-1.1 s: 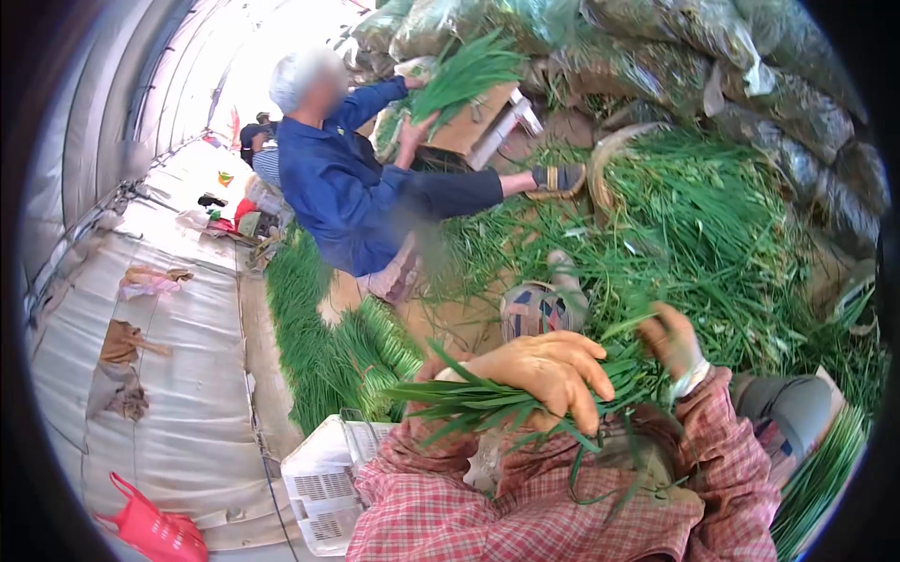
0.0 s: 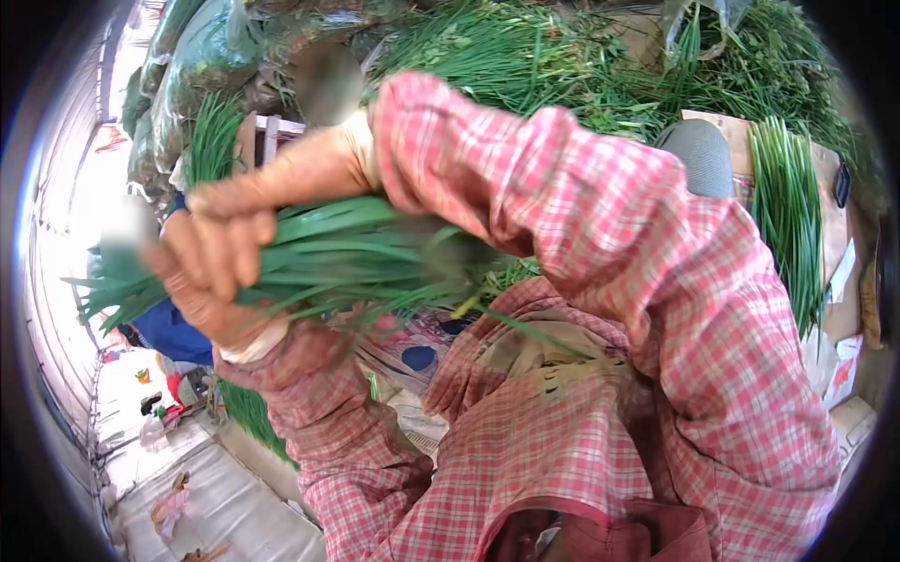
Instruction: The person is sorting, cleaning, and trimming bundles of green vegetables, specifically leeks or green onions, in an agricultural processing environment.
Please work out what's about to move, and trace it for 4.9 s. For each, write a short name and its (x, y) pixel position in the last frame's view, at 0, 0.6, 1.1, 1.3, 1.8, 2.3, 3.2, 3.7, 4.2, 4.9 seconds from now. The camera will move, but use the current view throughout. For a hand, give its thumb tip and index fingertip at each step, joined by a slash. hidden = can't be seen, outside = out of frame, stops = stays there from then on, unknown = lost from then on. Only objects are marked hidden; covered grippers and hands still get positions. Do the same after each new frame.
bunch of green leeks: (330, 256) (377, 303) (381, 296) (376, 299) (357, 322) (360, 287) (370, 283) (376, 284) (381, 287) (357, 302)
handful of loose leek leaves: hidden hidden (518, 118) (449, 108) (313, 258) (514, 141) (439, 290) (469, 323) hidden hidden
left hand: (139, 251)/(199, 284) (264, 359)/(280, 365) (293, 371)/(303, 364) (297, 365)/(307, 372) (276, 380)/(295, 379) (309, 387)/(323, 380) (319, 385)/(332, 377) (320, 378)/(333, 370) (323, 375)/(336, 366) (315, 380)/(326, 368)
right hand: (216, 201)/(225, 239) (472, 248)/(462, 254) (579, 76)/(578, 91) (491, 114)/(488, 102) (334, 261)/(347, 259) (554, 179)/(553, 128) (396, 268)/(406, 249) (454, 274)/(449, 288) (451, 208)/(458, 163) (381, 277)/(398, 219)

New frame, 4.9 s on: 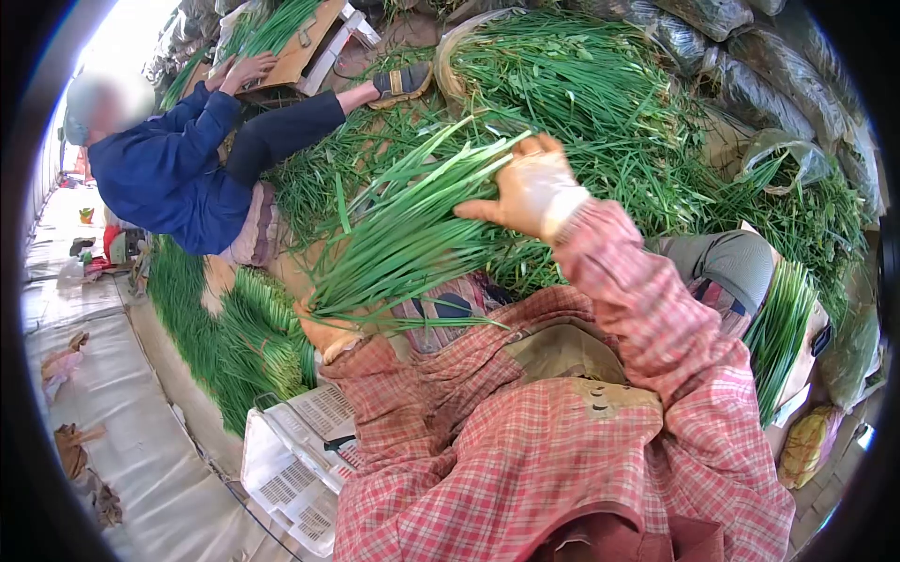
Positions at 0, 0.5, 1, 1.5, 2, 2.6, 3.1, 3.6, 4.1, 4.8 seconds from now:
bunch of green leeks: (408, 228) (414, 251) (409, 272) (400, 291) (407, 286) (408, 294) (414, 293) (438, 290) stops
left hand: (297, 295)/(317, 286) (253, 311)/(270, 291) (251, 314)/(276, 334) (227, 341)/(258, 359) (240, 331)/(265, 348) (249, 332)/(270, 349) (253, 339)/(278, 355) (286, 319)/(305, 340) (304, 332)/(322, 354) (299, 336)/(320, 357)
right hand: (467, 214)/(503, 167) (539, 193)/(526, 208) (675, 199)/(685, 189) (500, 225)/(509, 217) (483, 221)/(482, 209) (490, 246)/(485, 236) (619, 204)/(608, 206) (525, 192)/(526, 186) (544, 198)/(548, 203) (515, 246)/(518, 237)

